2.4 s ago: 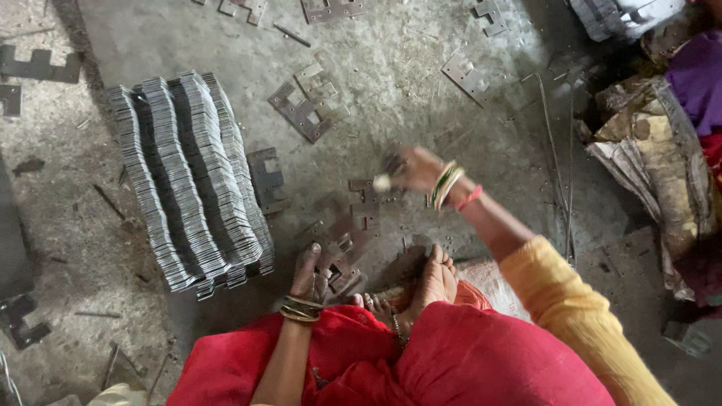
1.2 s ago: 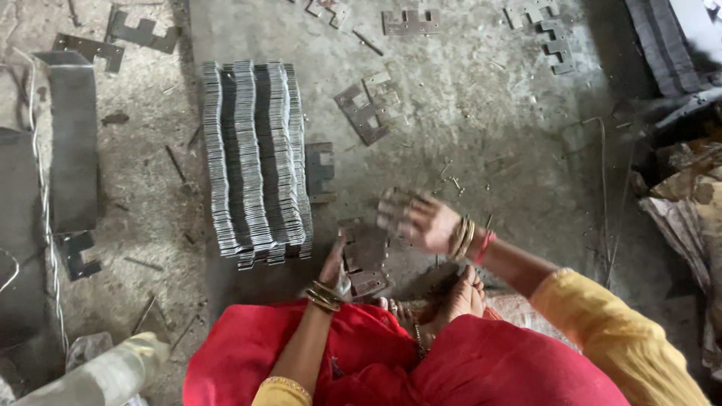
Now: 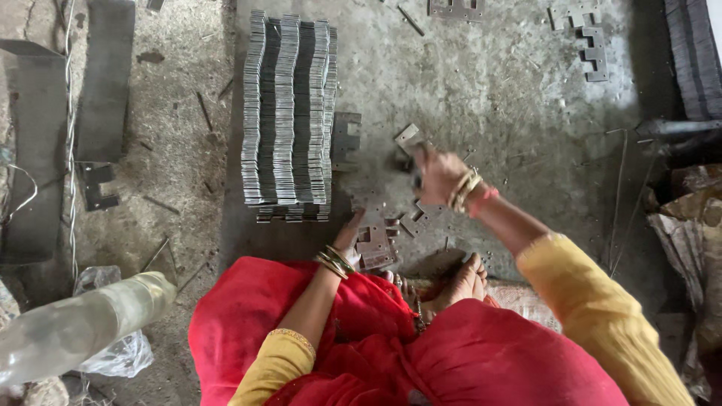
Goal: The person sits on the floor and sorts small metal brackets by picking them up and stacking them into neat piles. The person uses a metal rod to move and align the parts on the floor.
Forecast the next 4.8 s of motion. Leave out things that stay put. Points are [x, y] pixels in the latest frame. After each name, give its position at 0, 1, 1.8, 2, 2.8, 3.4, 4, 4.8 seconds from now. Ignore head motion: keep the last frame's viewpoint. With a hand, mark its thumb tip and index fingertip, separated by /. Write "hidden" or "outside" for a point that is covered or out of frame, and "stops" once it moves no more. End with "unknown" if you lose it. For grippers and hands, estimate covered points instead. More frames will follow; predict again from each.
bunch of notched metal brackets: [375, 239] [377, 235] [376, 236] [373, 241] [360, 230] [369, 228] [371, 226] [364, 235]
dark notched metal bracket: [367, 197] [380, 205] hidden hidden hidden hidden hidden hidden
pale notched metal bracket: [413, 144] [438, 158] hidden hidden hidden hidden hidden hidden
dark gray notched metal bracket: [346, 141] [346, 141] [346, 141] [346, 141] [370, 150] [406, 155] hidden hidden
left hand: [364, 204]/[388, 210] [384, 233]/[380, 221] [378, 221]/[379, 212] [370, 217]/[376, 211] [350, 221]/[357, 215] [338, 217]/[355, 203] [370, 218]/[371, 206] [360, 230]/[360, 220]
right hand: [421, 190]/[413, 154] [445, 170]/[443, 157] [444, 219]/[427, 198] [438, 221]/[422, 201] [401, 188]/[379, 175] [420, 185]/[427, 169] [428, 206]/[419, 194] [445, 231]/[429, 215]

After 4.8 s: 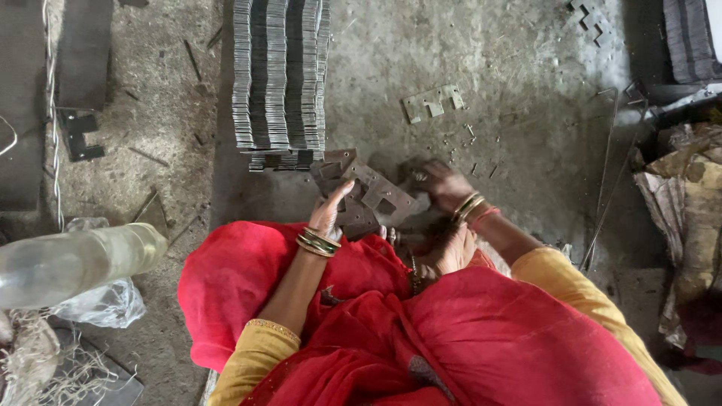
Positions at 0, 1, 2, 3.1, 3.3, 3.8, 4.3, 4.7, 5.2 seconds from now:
bunch of notched metal brackets: [352, 192] [364, 182] [369, 175] [367, 179] [365, 175] [367, 171] [369, 173] [376, 181] [383, 181]
hooked metal rod tongs: [607, 175] [607, 175] [607, 175] [607, 175] [607, 175] [607, 175] [607, 175] [607, 175] [623, 183]
gray notched metal bracket: [434, 104] [434, 104] [434, 104] [435, 104] [439, 110] [443, 115] [447, 121] hidden hidden
left hand: [348, 185]/[348, 178] [365, 171]/[353, 181] [374, 164]/[366, 167] [372, 170]/[373, 170] [371, 165]/[379, 172] [367, 158]/[382, 164] [365, 159]/[375, 162] [366, 156]/[380, 160] [374, 159]/[396, 166]
right hand: [431, 194]/[416, 177] [457, 172]/[454, 158] [437, 174]/[440, 153] [449, 118]/[433, 88] [456, 128]/[451, 95] [456, 138]/[459, 101] [460, 134]/[458, 115] [507, 157]/[508, 154] [599, 244]/[611, 246]

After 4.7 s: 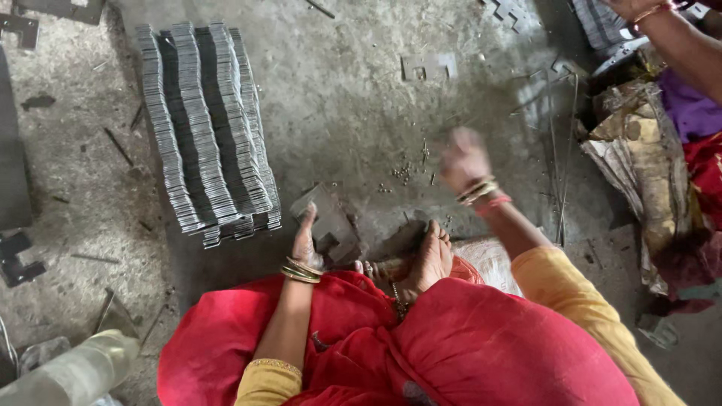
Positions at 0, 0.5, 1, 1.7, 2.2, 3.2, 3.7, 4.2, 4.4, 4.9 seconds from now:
bunch of notched metal brackets: [327, 226] [334, 225] [339, 220] [337, 219] [340, 213] [334, 220] [338, 217] [339, 223] stops
hooked metal rod tongs: [560, 152] [566, 153] [605, 124] [564, 111] [533, 14] [505, 15] [490, 16] [478, 0] [463, 68] [453, 50]
brown notched metal bracket: hidden hidden hidden hidden hidden [328, 50] [335, 103] stops
pale notched metal bracket: hidden hidden hidden hidden hidden hidden hidden [398, 35] [392, 65] [387, 110]
left hand: [309, 206]/[326, 202] [317, 207]/[343, 204] [343, 219]/[342, 209] [349, 220]/[346, 212] [341, 224]/[349, 210] [348, 221]/[344, 213] [350, 215]/[344, 204] [353, 220]/[346, 209] stops
right hand: [448, 162]/[450, 158] [558, 217]/[570, 215] [573, 172]/[585, 162] [521, 136]/[538, 130] [499, 68]/[517, 54] outside [481, 105]/[488, 78] [478, 85]/[486, 72] [477, 151]/[485, 138] [470, 131]/[485, 110]

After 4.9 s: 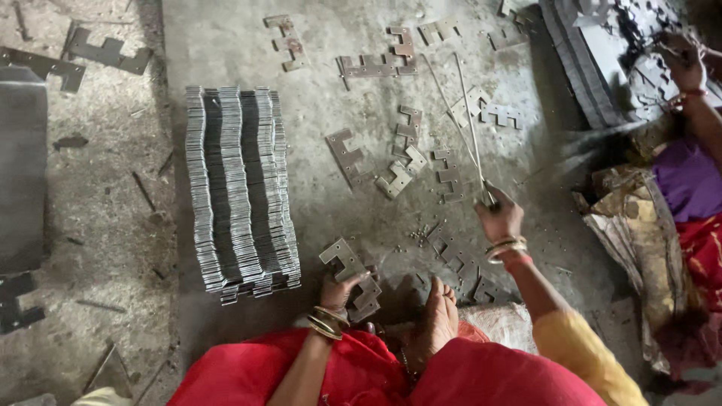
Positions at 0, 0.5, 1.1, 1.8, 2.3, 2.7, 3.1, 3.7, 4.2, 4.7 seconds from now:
hooked metal rod tongs: [464, 126] [469, 116] [467, 109] [407, 132] [550, 163] [505, 203] [509, 158] [546, 175] [538, 185] [538, 185]
rust-spotted notched metal bracket: [285, 42] [285, 42] [285, 42] [317, 92] [406, 201] stops
shiny notched metal bracket: hidden hidden hidden hidden hidden [457, 148] [444, 181] stops
right hand: [477, 196]/[490, 178] [472, 189]/[484, 167] [473, 180]/[484, 159] [442, 198]/[443, 182] [532, 219]/[545, 207] [525, 267]/[536, 245] [521, 225]/[533, 204] [554, 256]/[568, 230] [496, 285]/[494, 261] [502, 233]/[500, 232]

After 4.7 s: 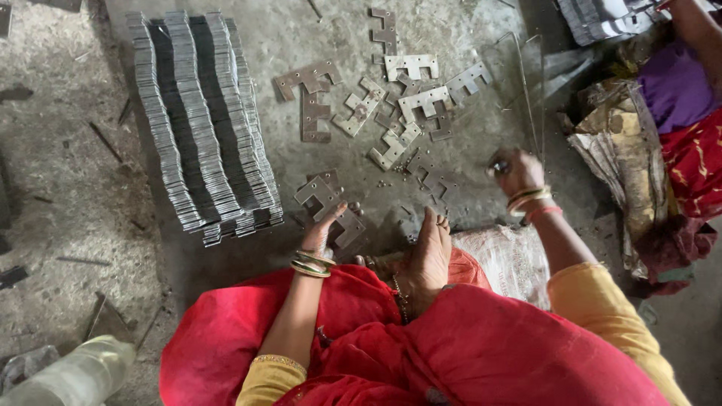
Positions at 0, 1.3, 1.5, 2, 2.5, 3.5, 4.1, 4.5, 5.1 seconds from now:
pale notched metal bracket: [395, 144] [395, 144] [395, 144] [395, 144] [395, 144] [372, 126] [382, 139] hidden hidden
shiny notched metal bracket: [425, 103] [425, 103] [425, 103] [409, 103] [401, 105] hidden hidden hidden hidden
gray notched metal bracket: [430, 176] [404, 177] hidden hidden hidden hidden hidden hidden hidden
gray notched metal bracket: hidden hidden hidden hidden hidden [389, 104] [389, 104] [387, 107] [367, 133]
left hand: [337, 209]/[342, 201] [336, 211]/[337, 202] [333, 208]/[335, 202] [330, 213]/[331, 204] [300, 200]/[316, 196] [327, 201]/[333, 200] [324, 211]/[328, 204] [325, 214]/[332, 208] [318, 202]/[332, 202]
right hand: [489, 164]/[487, 164] [409, 179]/[408, 161] [402, 175]/[402, 152] [432, 115]/[416, 88] [424, 119]/[413, 91] [402, 155]/[377, 140] [395, 169]/[394, 156] [398, 120]/[381, 98] [380, 147]/[357, 135]

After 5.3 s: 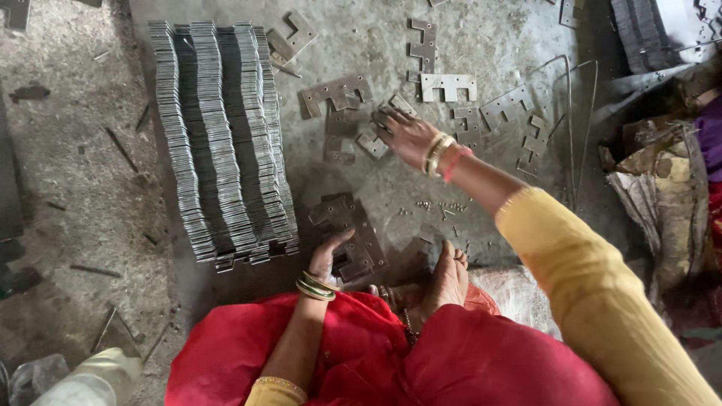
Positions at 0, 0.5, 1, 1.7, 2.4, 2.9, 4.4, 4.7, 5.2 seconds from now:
gray notched metal bracket: [468, 126] [468, 126] [468, 126] [464, 160] hidden hidden hidden hidden hidden
rust-spotted notched metal bracket: [384, 127] [394, 152] hidden hidden hidden hidden hidden hidden hidden
olive-gray notched metal bracket: [534, 145] [534, 145] [534, 145] [534, 145] [516, 144] [464, 166] [363, 240] stops
right hand: [400, 144]/[376, 122] [409, 169]/[396, 151] [457, 107]/[449, 75] [457, 164]/[475, 138] [506, 141]/[523, 129] [463, 139]/[468, 126] [427, 154]/[440, 129] [437, 141]/[439, 128] [398, 206]/[401, 177]

